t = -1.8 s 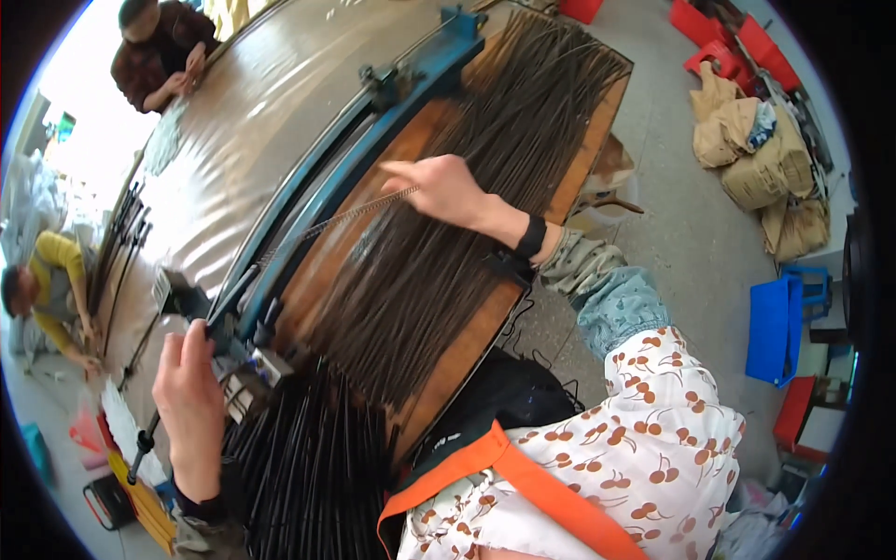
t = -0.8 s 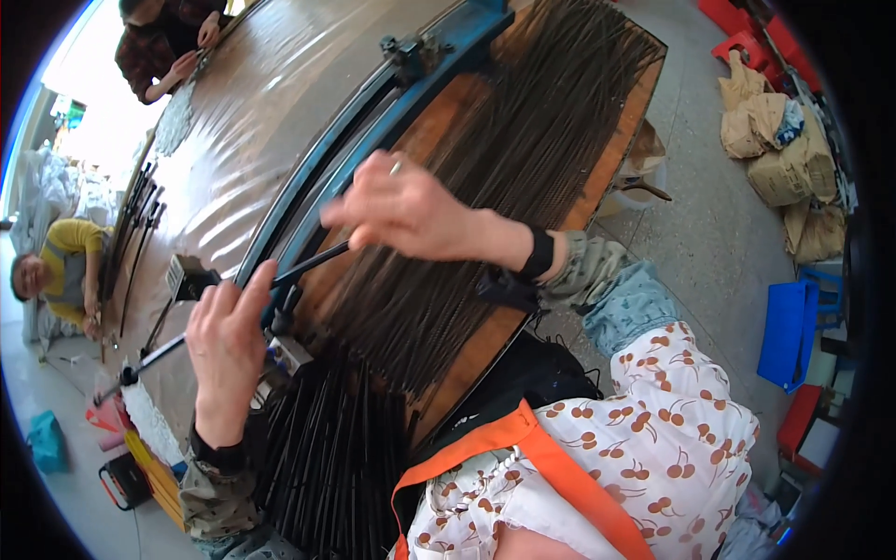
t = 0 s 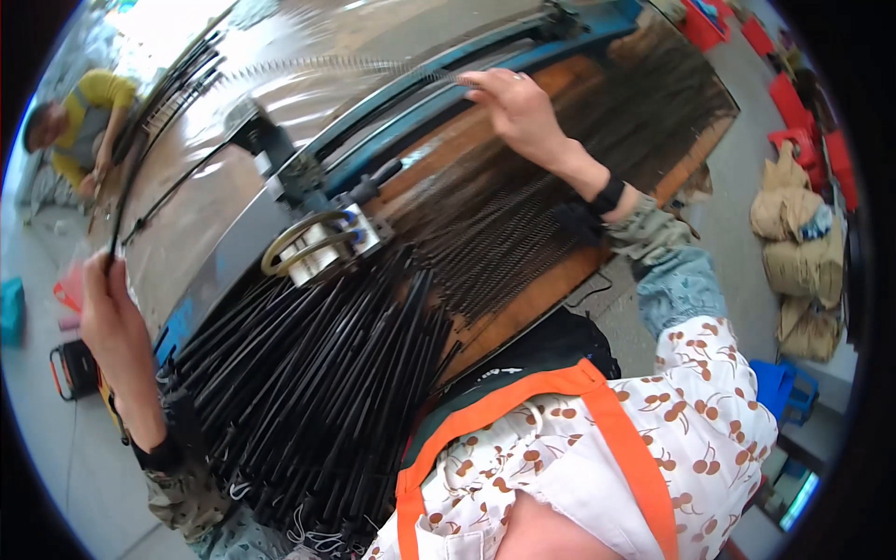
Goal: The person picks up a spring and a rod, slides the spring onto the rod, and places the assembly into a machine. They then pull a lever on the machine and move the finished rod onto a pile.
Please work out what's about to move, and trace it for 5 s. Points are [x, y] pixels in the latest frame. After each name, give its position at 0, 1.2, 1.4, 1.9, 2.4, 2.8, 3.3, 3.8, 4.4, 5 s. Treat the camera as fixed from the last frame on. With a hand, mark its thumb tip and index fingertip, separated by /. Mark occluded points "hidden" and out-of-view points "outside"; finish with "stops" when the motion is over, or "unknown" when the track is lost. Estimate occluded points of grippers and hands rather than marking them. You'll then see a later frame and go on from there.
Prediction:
black umbrella rod: [109, 273] [153, 329] [169, 287] [177, 279] [206, 242] [208, 236] hidden hidden [198, 211] hidden
black umbrella rod: hidden hidden hidden hidden hidden hidden hidden [377, 463] [269, 339] [346, 107]
long coil spring: [364, 64] [349, 114] [378, 99] [351, 110] [313, 148] hidden hidden hidden hidden hidden
long coil spring: hidden hidden hidden hidden hidden hidden [531, 189] [533, 192] [575, 192] [617, 65]
left hand: [122, 266]/[114, 246] [208, 250]/[208, 233] [247, 198]/[240, 201] [263, 194]/[259, 201] [256, 199]/[247, 212] [246, 188]/[239, 193] [422, 364]/[410, 367] [410, 361]/[404, 354] [381, 291]/[379, 275] [370, 107]/[389, 83]
right hand: [463, 92]/[445, 76] [513, 23]/[509, 18] [519, 21]/[520, 18] [486, 56]/[463, 42] [419, 170]/[402, 149] [437, 196]/[433, 167] [454, 234]/[471, 218] [446, 234]/[439, 232] [458, 253]/[422, 224] [567, 74]/[566, 46]

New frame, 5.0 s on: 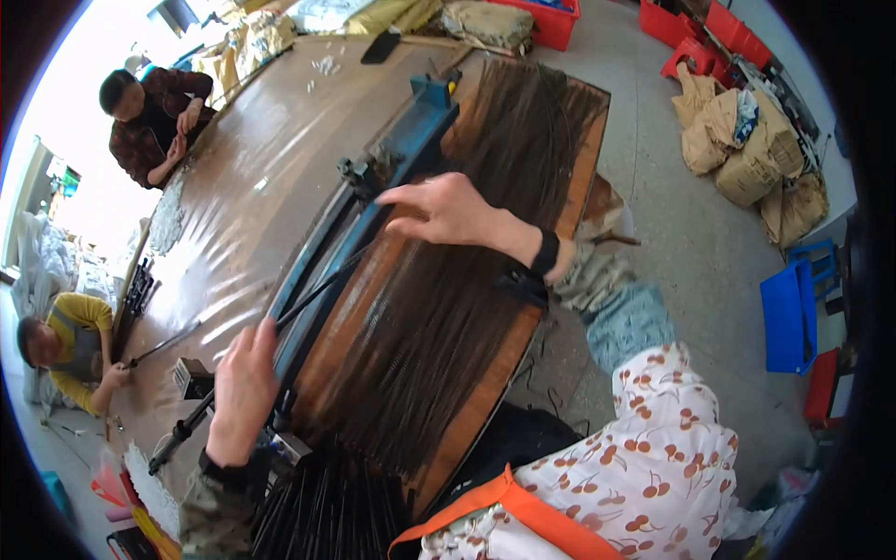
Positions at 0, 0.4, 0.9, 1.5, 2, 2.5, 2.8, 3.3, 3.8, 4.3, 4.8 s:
black umbrella rod: [252, 350] [251, 350] [222, 389] [215, 474] [123, 501] outside [171, 559] [196, 480] [197, 474] [209, 443] [179, 456]
long coil spring: [448, 175] [465, 183] [435, 242] [356, 316] [200, 302] [124, 340] [182, 370] [275, 296] [263, 320] [249, 357] hidden
black machine lever: [286, 406] [286, 406] [286, 406] [286, 406] [286, 406] [286, 406] [286, 406] [286, 406] [286, 406] [295, 376] [300, 377]
left hand: [268, 341]/[271, 319] [278, 334]/[283, 308] [252, 366]/[252, 338] [238, 446]/[232, 414] [130, 491]/[119, 480] outside/[150, 549] [171, 536]/[157, 522] [220, 415]/[216, 418] [225, 412]/[224, 419] [220, 414]/[220, 416] [193, 431]/[187, 429]
right hand: [408, 216]/[396, 189] [463, 150]/[462, 138] [399, 262]/[370, 215] [324, 358]/[304, 345] [327, 276]/[314, 263] [214, 410]/[211, 401] [239, 315]/[236, 315] [370, 151]/[368, 144] [333, 254]/[306, 253] [328, 366]/[307, 357] [406, 389]/[386, 361]

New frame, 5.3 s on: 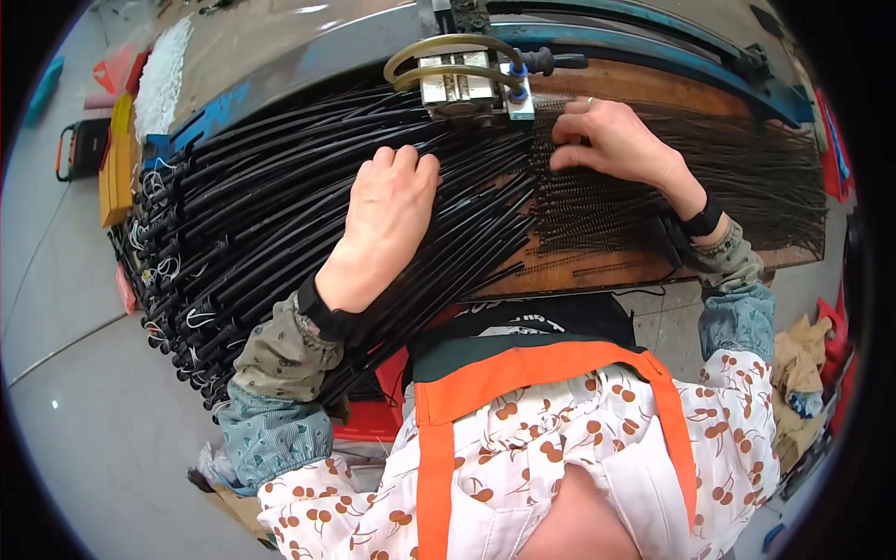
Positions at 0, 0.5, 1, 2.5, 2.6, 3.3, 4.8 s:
black umbrella rod: hidden [374, 217] [364, 227] [470, 24] [472, 21] [374, 11] [129, 150]
long coil spring: [672, 140] [689, 141] [698, 154] [779, 170] [778, 168] [750, 148] hidden
left hand: [426, 183]/[423, 182] [419, 187]/[428, 167] [421, 206]/[444, 172] [616, 39]/[634, 33] [620, 45]/[641, 37] [538, 2]/outside [104, 130]/[103, 116]
right hand: [562, 150]/[568, 135] [575, 140]/[575, 123] [568, 125]/[594, 137] [769, 141]/[779, 140] [765, 136]/[776, 134] [709, 110]/[706, 107] outside

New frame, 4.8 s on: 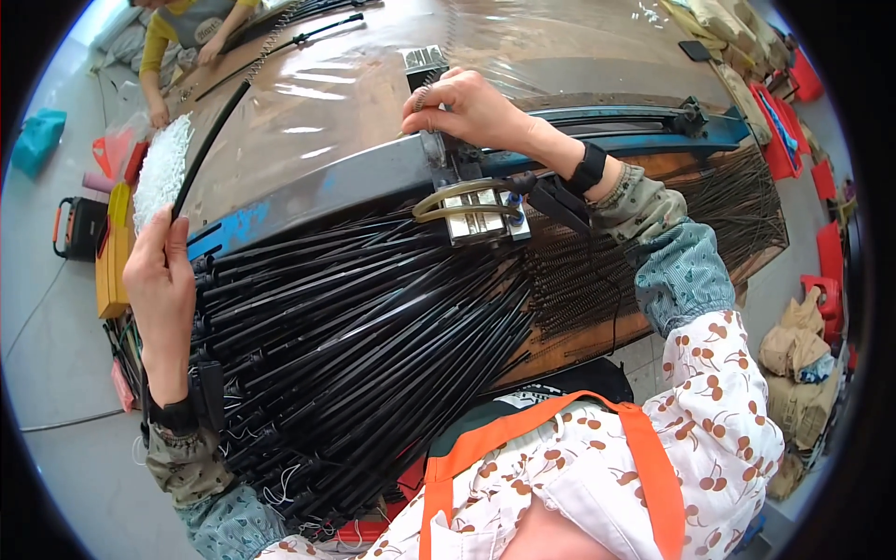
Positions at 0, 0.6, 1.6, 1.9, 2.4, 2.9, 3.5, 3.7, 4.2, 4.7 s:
black umbrella rod: [162, 245] [277, 184] [317, 183] [317, 183] [285, 148] [279, 121] stops
black umbrella rod: hidden hidden hidden hidden hidden [395, 324] [424, 272] [471, 132] [555, 128] [481, 92]
long coil spring: [445, 7] [515, 119] [506, 125] [463, 134] hidden hidden hidden hidden hidden hidden
long coil spring: hidden hidden hidden hidden hidden [628, 221] [644, 243] [653, 186] [707, 188] [659, 175]
left hand: [175, 223]/[170, 207] [323, 169]/[327, 158] [390, 150]/[378, 157] [397, 151]/[382, 158] [356, 136]/[346, 136] [445, 286]/[445, 284] [487, 268]/[499, 245] [489, 147]/[509, 131] [577, 145]/[597, 128] [491, 96]/[527, 70]
right hand: [408, 125]/[406, 118] [642, 102]/[641, 97] [597, 164]/[591, 147] [560, 190]/[556, 169] [546, 254]/[549, 230] [531, 238]/[527, 230] [547, 263]/[541, 230] [633, 186]/[646, 153] [717, 167]/[727, 159] [651, 185]/[652, 134]

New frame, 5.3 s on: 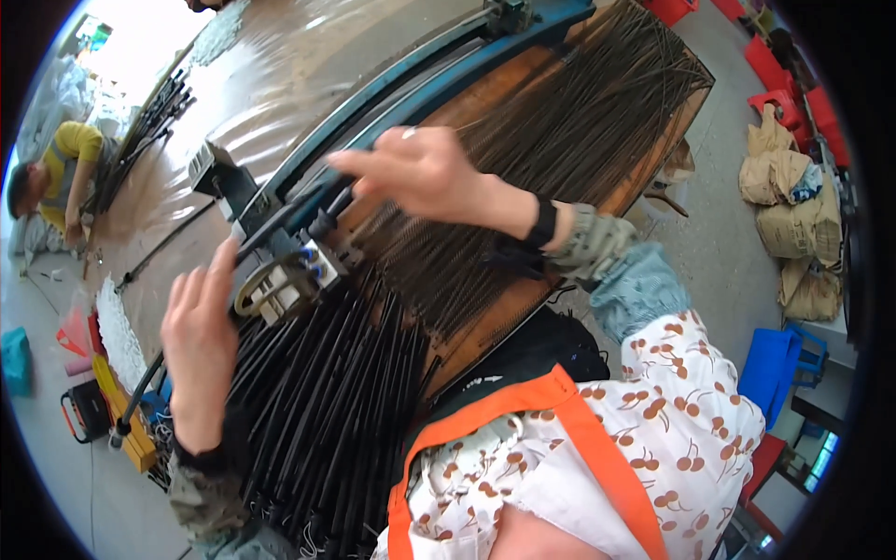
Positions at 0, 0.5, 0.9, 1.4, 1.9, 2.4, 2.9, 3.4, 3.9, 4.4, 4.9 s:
black umbrella rod: [196, 305] [88, 374] [130, 425] [164, 309] [179, 318] [189, 297] [193, 280] hidden hidden hidden hidden
black umbrella rod: hidden hidden hidden hidden hidden hidden hidden hidden [352, 452] [382, 462] [322, 477]
long coil spring: [413, 147] [209, 105] [127, 182] [282, 143] [306, 132] [282, 163] hidden hidden hidden hidden hidden
long coil spring: hidden hidden hidden hidden hidden hidden hidden [538, 265] [479, 206] [485, 180] [493, 240]
black machine lever: [337, 206] [337, 206] [337, 206] [337, 206] [337, 206] [337, 206] [330, 195] [322, 203] [314, 212] stops
left hand: [211, 290]/[226, 235] [77, 370]/[64, 357] [117, 418]/[107, 406] [189, 275]/[184, 274] [212, 258]/[211, 271] [215, 250]/[214, 254] [201, 249]/[203, 250] [191, 322]/[188, 320] [375, 380]/[366, 385] [386, 374]/[380, 375] [385, 390]/[379, 388]
right hand: [359, 188]/[336, 152] [215, 204]/[216, 198] [196, 266]/[196, 259] [440, 21]/[434, 16] [452, 25]/[452, 18] [388, 138]/[359, 126] [357, 190]/[336, 181] [506, 329]/[489, 328] [392, 272]/[391, 264] [403, 239]/[409, 238] [428, 296]/[385, 306]

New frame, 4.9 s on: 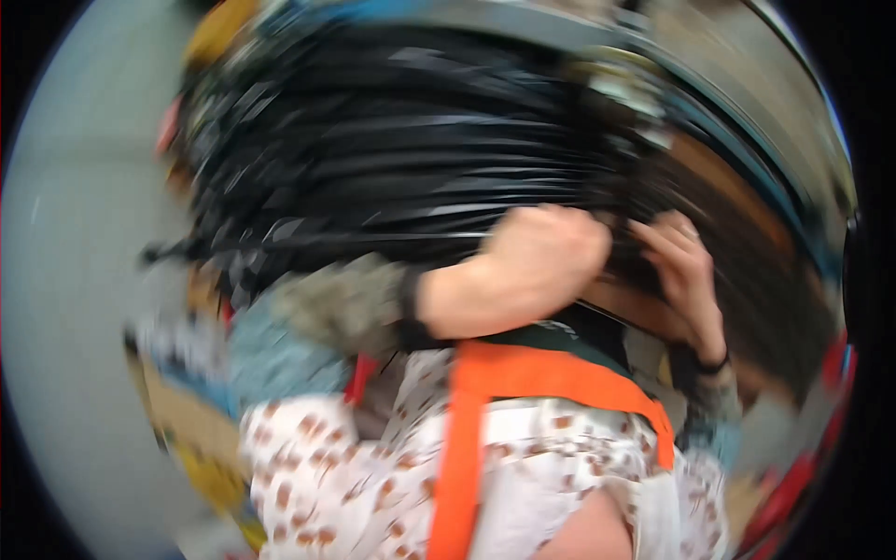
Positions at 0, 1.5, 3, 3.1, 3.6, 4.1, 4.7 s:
black umbrella rod: [406, 235] [599, 22] outside outside outside outside [533, 10]
long coil spring: [714, 287] [768, 211] outside outside [684, 70] [720, 120] [660, 66]
left hand: [575, 257]/[571, 250] [608, 39]/[642, 44] outside outside outside [591, 36]/[574, 32] [589, 33]/[570, 29]
right hand: [652, 255]/[636, 222] [740, 170]/[750, 150] [635, 22]/[632, 15] [624, 15]/[622, 7] [783, 174]/[783, 169] [797, 210]/[800, 207] [717, 191]/[725, 169]

